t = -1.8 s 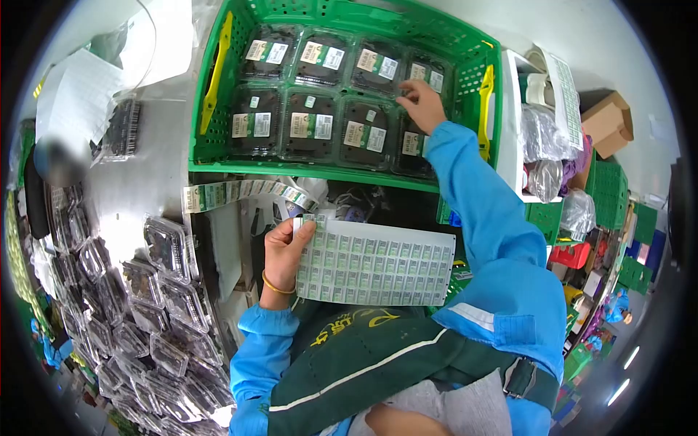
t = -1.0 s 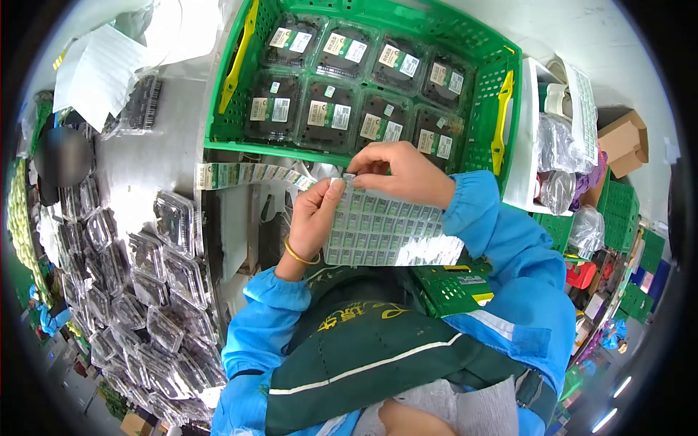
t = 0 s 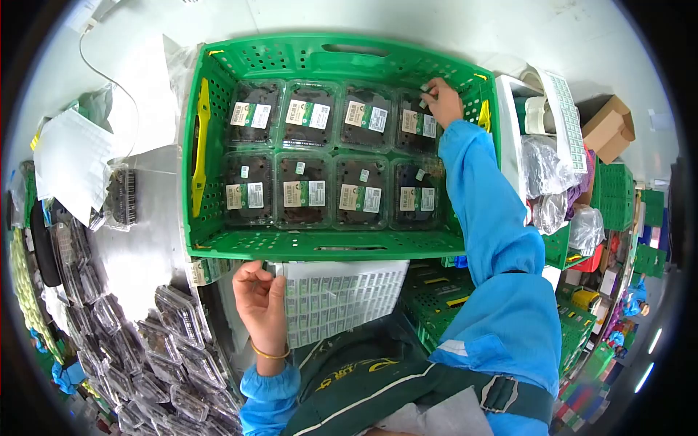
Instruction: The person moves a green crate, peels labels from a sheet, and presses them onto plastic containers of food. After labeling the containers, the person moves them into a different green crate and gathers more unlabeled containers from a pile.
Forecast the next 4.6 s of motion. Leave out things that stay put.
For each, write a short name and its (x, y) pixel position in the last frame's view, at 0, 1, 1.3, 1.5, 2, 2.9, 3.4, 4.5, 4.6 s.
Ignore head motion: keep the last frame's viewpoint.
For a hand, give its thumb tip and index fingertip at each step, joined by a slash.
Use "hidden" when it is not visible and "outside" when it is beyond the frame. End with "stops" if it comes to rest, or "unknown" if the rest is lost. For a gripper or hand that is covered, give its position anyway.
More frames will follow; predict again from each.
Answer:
sheet of small green labels: (340, 296) (273, 367) (280, 352) (276, 361) (286, 332) (286, 297) (265, 302) (415, 410) (419, 410)
left hand: (279, 282)/(256, 263) (203, 397)/(182, 374) (226, 381)/(216, 370) (214, 384)/(206, 379) (215, 344)/(212, 342) (222, 317)/(222, 318) (202, 316)/(200, 317) (393, 400)/(392, 400) (399, 402)/(397, 401)
right hand: (423, 96)/(430, 88) (316, 289)/(305, 278) (326, 294)/(310, 281) (328, 300)/(318, 289) (323, 277)/(321, 265) (310, 85)/(315, 72) (255, 120)/(258, 118) (472, 331)/(481, 325) (467, 329)/(477, 323)

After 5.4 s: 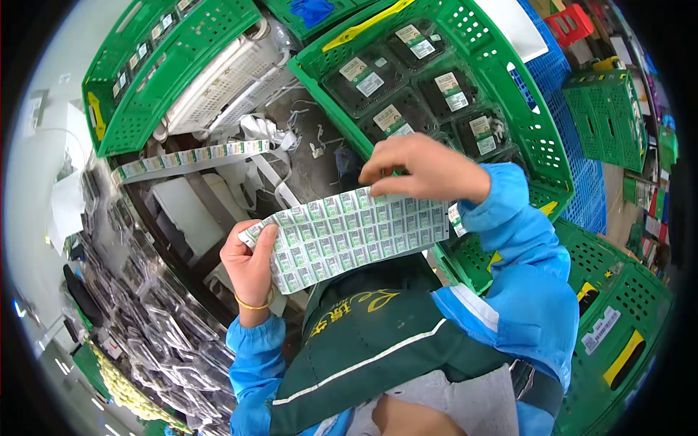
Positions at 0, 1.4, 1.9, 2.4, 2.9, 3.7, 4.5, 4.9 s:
sheet of small green labels: (358, 234) (379, 245) (372, 256) (373, 257) (384, 260) (381, 259) (330, 246) (263, 65)
left hand: (271, 229)/(267, 227) (309, 232)/(307, 231) (323, 236)/(324, 238) (325, 235)/(325, 237) (332, 235)/(331, 234) (319, 231)/(324, 235) (265, 227)/(272, 225) (182, 134)/(186, 121)
right hand: (378, 190)/(373, 181) (420, 140)/(414, 133) (393, 238)/(393, 234) (459, 152)/(469, 146) (482, 129)/(483, 127) (453, 186)/(456, 176) (523, 182)/(524, 181) (522, 187)/(521, 186)

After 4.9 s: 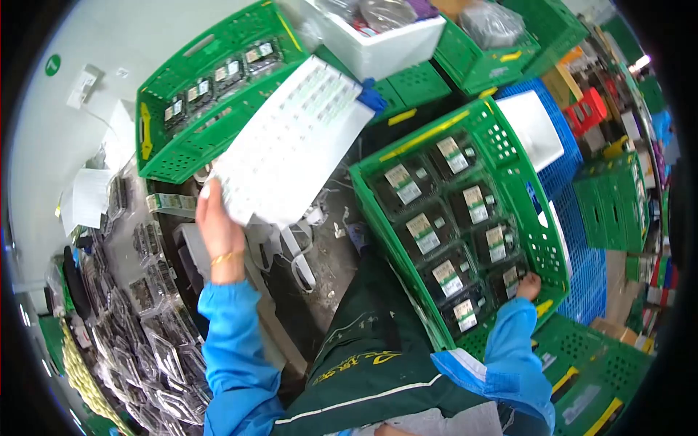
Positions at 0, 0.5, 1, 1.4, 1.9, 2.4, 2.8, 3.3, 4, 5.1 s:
sheet of small green labels: (292, 142) (167, 98) (123, 222) stops
clear container of dark food: hidden hidden hidden (148, 397) (163, 392) (106, 309) (149, 117) (152, 125) stops
clear container of dark food: hidden hidden hidden (123, 356) (134, 361) (73, 186) (150, 92) (158, 108) hidden hidden
clear container of dark food: hidden hidden hidden (150, 390) (150, 390) hidden hidden hidden (145, 384) (85, 279)
clear container of dark food: hidden hidden hidden (131, 331) (131, 331) hidden hidden hidden (131, 351) (95, 198)
left hand: (212, 182)/(217, 173) (128, 145)/(133, 144) (91, 256)/(101, 267) (135, 373)/(141, 384) (168, 400)/(181, 407) (103, 329)/(110, 329) (133, 134)/(141, 138) (130, 161)/(134, 161) (152, 390)/(159, 394) (93, 302)/(99, 301)
right hand: (529, 272)/(528, 272) (442, 100)/(440, 100) (134, 209)/(133, 207) (117, 296)/(120, 296) (140, 351)/(143, 349) (95, 162)/(97, 166) (165, 89)/(168, 90) (183, 102)/(179, 88) (137, 338)/(141, 339) (114, 186)/(116, 185)

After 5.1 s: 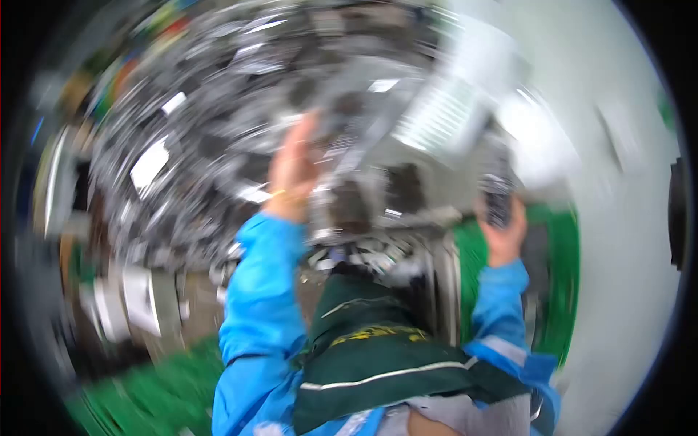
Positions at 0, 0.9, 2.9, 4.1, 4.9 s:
clear container of dark food: (351, 122) (498, 302) (525, 354) stops
clear container of dark food: (497, 187) (531, 326) stops
clear container of dark food: hidden (353, 175) (372, 163) (511, 294) (511, 294)
clear container of dark food: hidden (258, 199) (231, 126) (512, 264) (506, 253)
left hand: (306, 121)/(313, 114) (519, 295)/(521, 297) (202, 126)/(204, 128) (510, 292)/(510, 288) (289, 151)/(269, 142)

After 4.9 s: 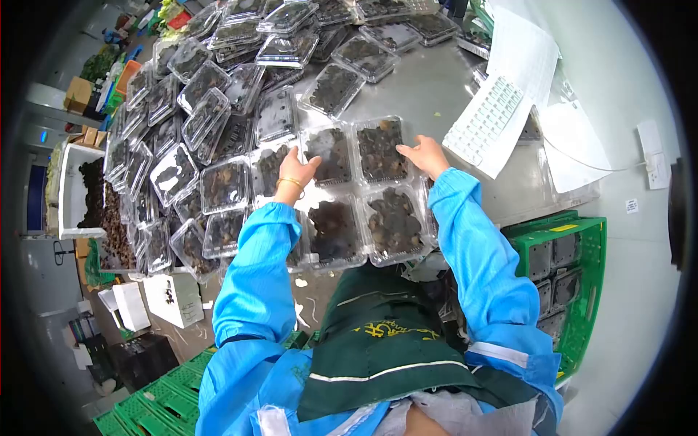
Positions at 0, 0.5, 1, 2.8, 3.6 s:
clear container of dark food: (381, 149) (433, 123) (538, 324) (532, 336) (532, 336)
clear container of dark food: (326, 155) (342, 85) (349, 97) (521, 355) hidden
left hand: (319, 158)/(295, 147) (335, 97)/(313, 78) (335, 78)/(327, 88) (470, 387)/(479, 376) (188, 139)/(185, 135)
right hand: (401, 149)/(417, 139) (463, 131)/(466, 125) (530, 355)/(545, 344) (521, 377)/(519, 369) (191, 126)/(208, 128)

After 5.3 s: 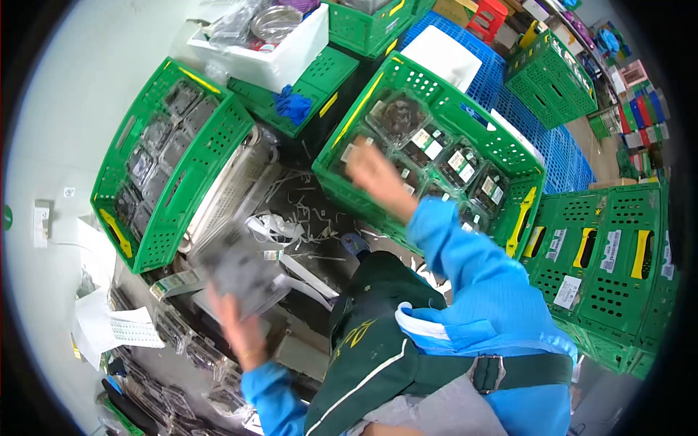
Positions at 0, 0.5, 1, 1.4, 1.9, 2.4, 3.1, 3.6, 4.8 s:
clear container of dark food: (241, 272) (446, 175) hidden hidden hidden hidden (437, 149) (437, 149) hidden
clear container of dark food: (224, 401) (224, 401) (224, 401) (225, 400) (202, 408) (410, 210) (467, 167) (467, 167) hidden
clear container of dark food: outside outside outside outside outside (186, 410) (476, 260) (484, 189) hidden
left hand: (233, 301)/(218, 282) (438, 231)/(428, 205) (253, 369)/(245, 365) outside outside (184, 423)/(187, 422) (452, 224)/(449, 220) (459, 177)/(455, 174) outside
right hand: (353, 170)/(355, 149) (462, 165)/(451, 146) (234, 256)/(228, 247) (226, 399)/(214, 385) (189, 405)/(182, 398) (429, 214)/(417, 186) (469, 245)/(447, 222) (498, 204)/(500, 205) (174, 396)/(176, 389)

